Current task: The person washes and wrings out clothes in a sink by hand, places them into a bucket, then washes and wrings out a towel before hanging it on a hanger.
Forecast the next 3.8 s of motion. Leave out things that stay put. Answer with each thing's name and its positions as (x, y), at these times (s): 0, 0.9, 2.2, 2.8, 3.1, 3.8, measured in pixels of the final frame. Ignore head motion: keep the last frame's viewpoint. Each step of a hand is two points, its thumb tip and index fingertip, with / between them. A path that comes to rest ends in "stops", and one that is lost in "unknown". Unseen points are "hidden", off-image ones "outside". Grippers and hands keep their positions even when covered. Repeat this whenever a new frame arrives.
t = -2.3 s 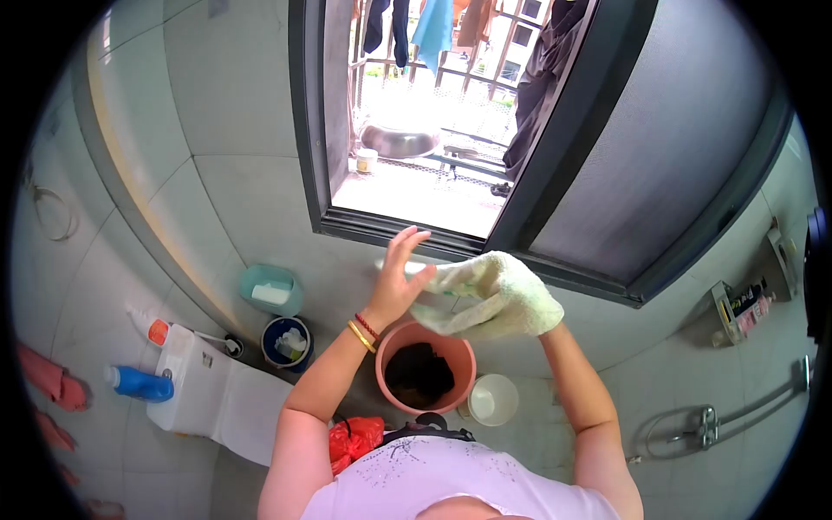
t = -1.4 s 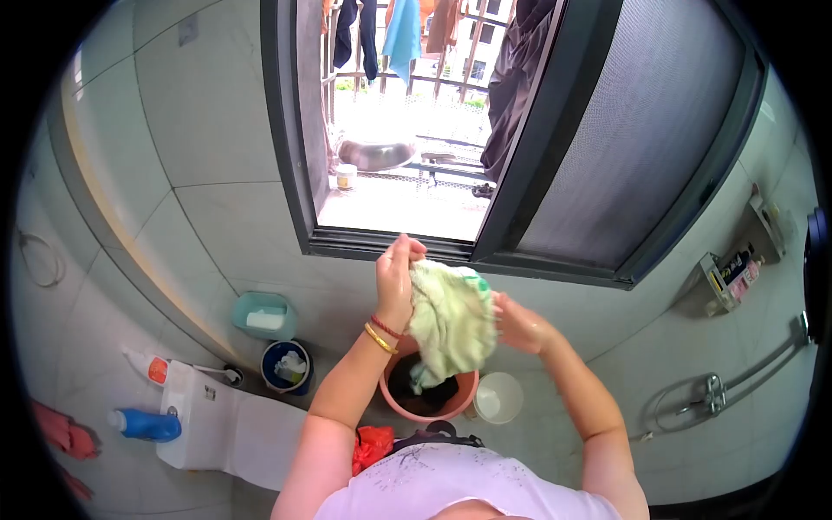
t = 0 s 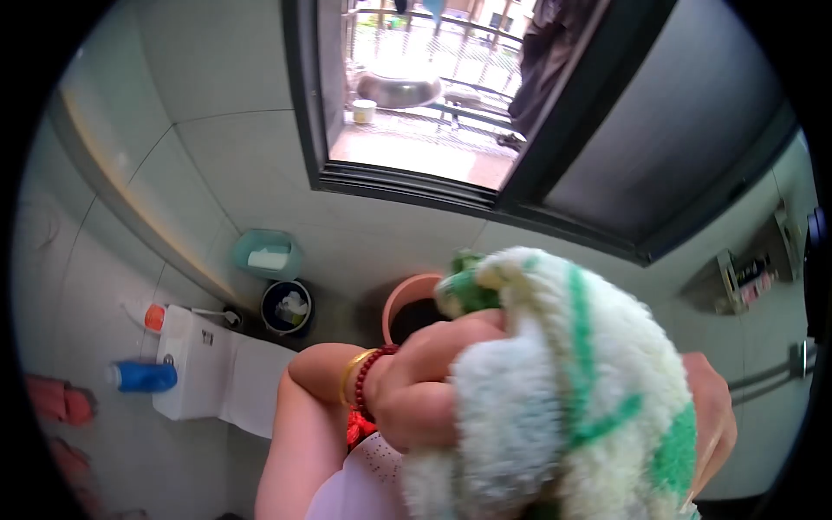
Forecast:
green floral towel: (572, 390) (434, 257) (570, 246) (506, 203) (504, 201) (443, 235)
left hand: (501, 432)/(542, 390) (453, 280)/(437, 218) (556, 233)/(561, 212) (501, 167)/(521, 165) (499, 167)/(521, 169) (434, 210)/(457, 210)
right hand: (671, 510)/outside (535, 259)/(501, 221) (603, 229)/(579, 220) (714, 215)/(708, 216) (711, 207)/(700, 207) (711, 207)/(696, 206)

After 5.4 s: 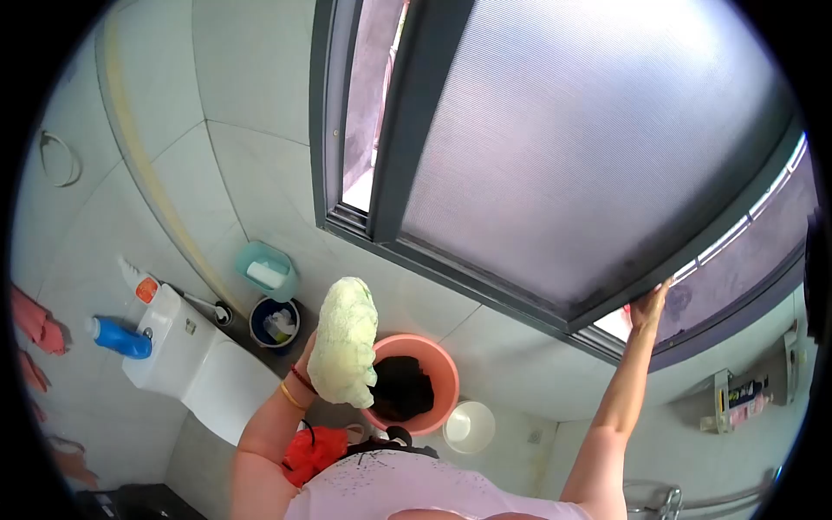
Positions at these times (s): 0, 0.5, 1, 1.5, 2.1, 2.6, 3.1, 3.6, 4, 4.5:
green floral towel: (345, 343) (316, 358) (317, 364) (413, 373) (565, 410) (592, 369) (571, 389) (608, 333) (552, 274) (561, 285)
dark-framed sliding window panel: (578, 143) (493, 163) (462, 200) (506, 207) stops
small white bucket: (468, 428) (468, 428) (468, 428) (468, 428) (468, 428) (468, 428) (468, 428) (468, 428) (468, 428) (483, 419)
left hand: (328, 317)/(362, 318) (316, 337)/(328, 323) (334, 353)/(332, 332) (432, 371)/(434, 356) (568, 409)/(576, 391) (598, 368)/(596, 353) (566, 397)/(568, 381) (607, 341)/(617, 320) (529, 300)/(537, 288) (510, 317)/(498, 319)
right hand: (669, 265)/(648, 249) (638, 242)/(620, 224) (616, 297)/(596, 288) (615, 421)/(605, 419) (553, 458)/(546, 460) (550, 432)/(531, 433) (582, 387)/(579, 377) (545, 440)/(535, 445) (501, 443)/(496, 451) (484, 434)/(480, 437)

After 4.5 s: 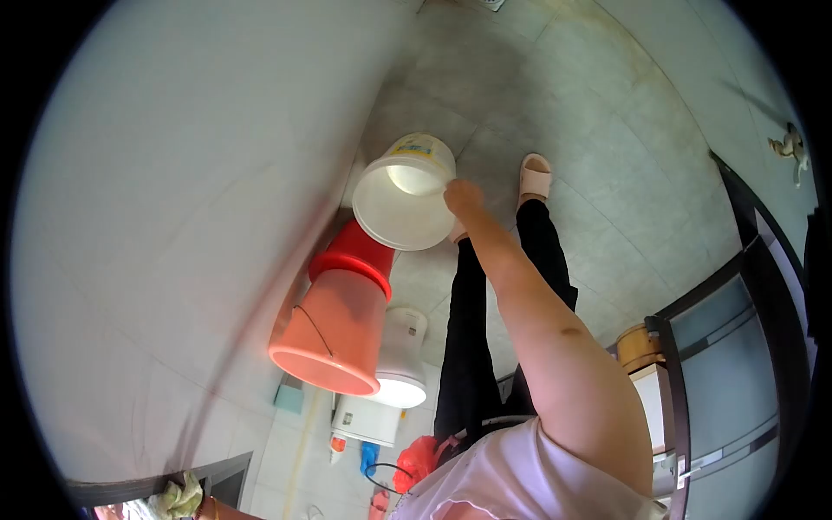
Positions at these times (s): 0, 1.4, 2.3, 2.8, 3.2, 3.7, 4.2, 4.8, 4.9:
green floral towel: (178, 498) (173, 502) (148, 517) outside (165, 516) outside (160, 513) outside outside
small white bucket: (406, 195) (681, 78) hidden hidden hidden hidden hidden hidden hidden
left hand: (219, 443)/(224, 425) (162, 500)/(156, 486) (150, 519)/(133, 503) outside/(137, 508) (154, 511)/(141, 501) (140, 510)/(139, 506) (150, 509)/(138, 494) outside outside
right hand: (443, 188)/(449, 189) (580, 166)/(583, 175) unknown

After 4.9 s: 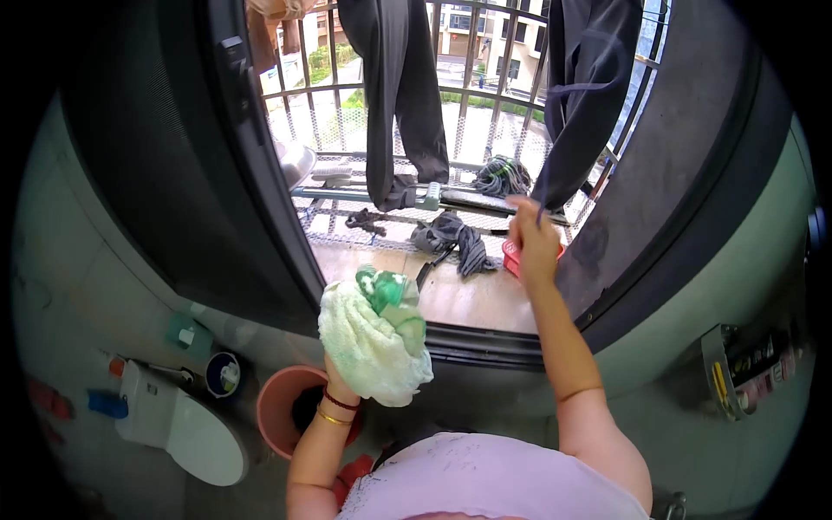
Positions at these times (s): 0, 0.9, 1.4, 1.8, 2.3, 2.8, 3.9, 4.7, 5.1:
green floral towel: (376, 338) (380, 483) outside outside outside outside outside outside outside
purple wire hanger: (562, 130) (457, 306) (427, 403) (370, 480) (336, 508) (376, 492) outside (274, 481) (273, 488)
left hand: (378, 314)/(370, 290) (220, 449)/(244, 427) outside/(266, 507) outside outside outside unknown
right hand: (512, 219)/(497, 216) (510, 385)/(509, 398) (493, 431)/(491, 448) (425, 471)/(438, 486) (384, 491)/(398, 504) (389, 482)/(399, 494) (374, 507)/outside (348, 487)/(355, 513) (337, 494)/(327, 505)

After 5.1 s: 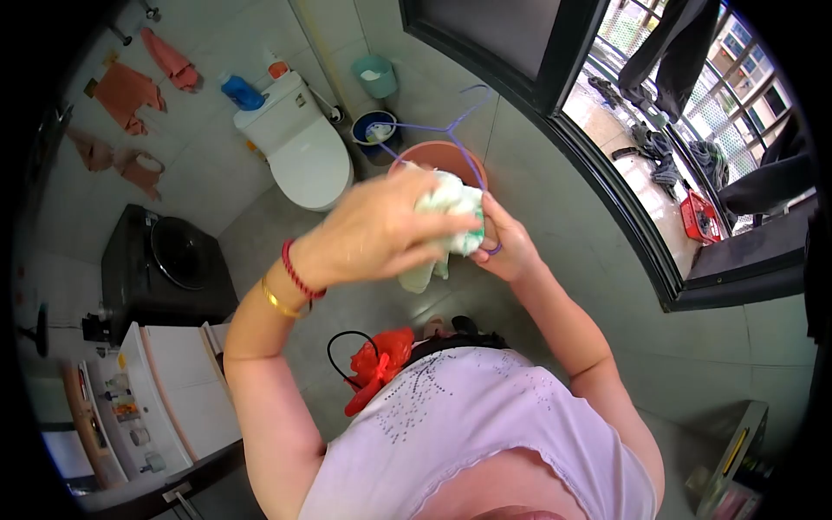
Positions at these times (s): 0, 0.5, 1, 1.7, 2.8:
green floral towel: (445, 221) (492, 202) (524, 240) (620, 253) (688, 114)
purple wire hanger: (445, 143) (459, 110) (552, 156) (657, 171) (744, 87)
left hand: (430, 269)/(471, 241) (460, 196)/(453, 181) (493, 161)/(482, 142) (524, 110)/(515, 113) (668, 16)/(655, 17)
right hand: (496, 191)/(474, 196) (509, 226)/(495, 226) (630, 272)/(616, 271) (716, 323)/(701, 321) (801, 250)/(771, 248)

